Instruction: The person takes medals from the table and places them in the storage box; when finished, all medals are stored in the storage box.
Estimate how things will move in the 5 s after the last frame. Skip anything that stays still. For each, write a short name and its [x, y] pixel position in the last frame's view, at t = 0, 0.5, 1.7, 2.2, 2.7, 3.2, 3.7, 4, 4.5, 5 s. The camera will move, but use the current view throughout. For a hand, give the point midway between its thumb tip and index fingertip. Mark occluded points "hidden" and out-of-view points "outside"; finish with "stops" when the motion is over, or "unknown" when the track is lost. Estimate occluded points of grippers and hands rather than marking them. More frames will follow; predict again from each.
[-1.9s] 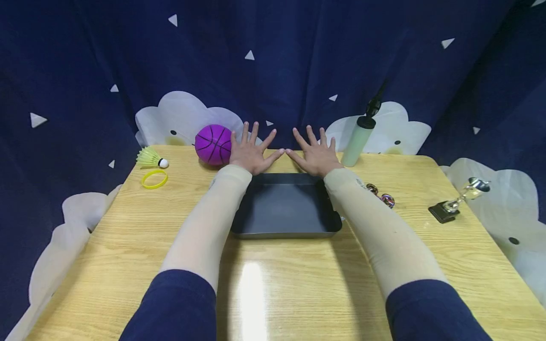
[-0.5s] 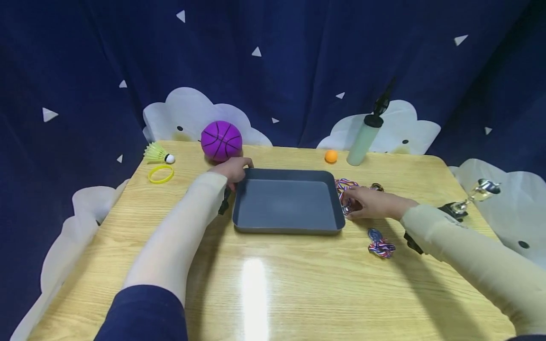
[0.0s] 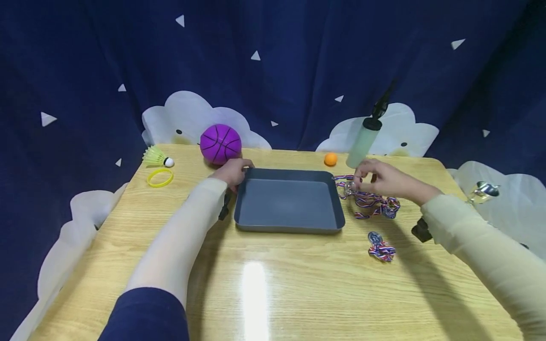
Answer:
silver medal with striped ribbon: [345, 188] [319, 166] [262, 200] stops
bronze medal with striped ribbon: [365, 199] [365, 199] [365, 199] [365, 199] [365, 199] [365, 196] [369, 187] [370, 172] [299, 182] [275, 200]
right hand: [356, 188] [310, 153] [265, 189] [305, 168] unknown

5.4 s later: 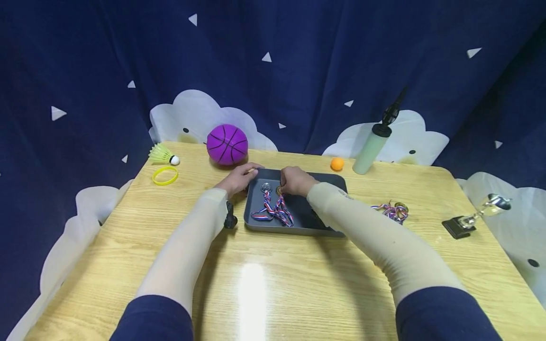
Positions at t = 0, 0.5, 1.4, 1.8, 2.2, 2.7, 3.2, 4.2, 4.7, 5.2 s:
gold medal with striped ribbon: [398, 208] [395, 208] [390, 208] [392, 198] [393, 189] [356, 169] [301, 203] [297, 207] stops
right hand: [284, 189] [307, 176] [403, 209] unknown

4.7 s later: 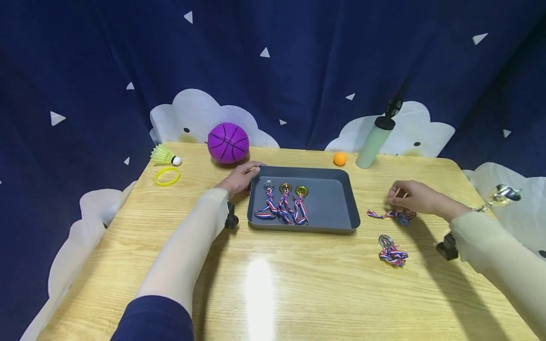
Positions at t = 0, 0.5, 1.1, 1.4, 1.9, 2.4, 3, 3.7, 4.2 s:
silver medal with striped ribbon: [398, 215] [399, 217] [395, 215] [395, 212] [398, 173] [350, 171] [324, 197] [321, 200] [321, 201]
right hand: [390, 199] [406, 217] [403, 222] [401, 207] [400, 158] [358, 156] [323, 183] [322, 190] [348, 179]

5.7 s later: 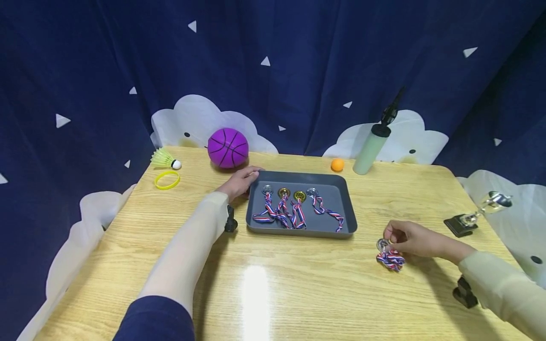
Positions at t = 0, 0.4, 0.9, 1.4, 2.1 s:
silver medal with bunched striped ribbon: [388, 255] [382, 231] [365, 189] [335, 206] [332, 205]
right hand: [388, 244] [391, 221] [373, 178] [336, 188] [331, 193]

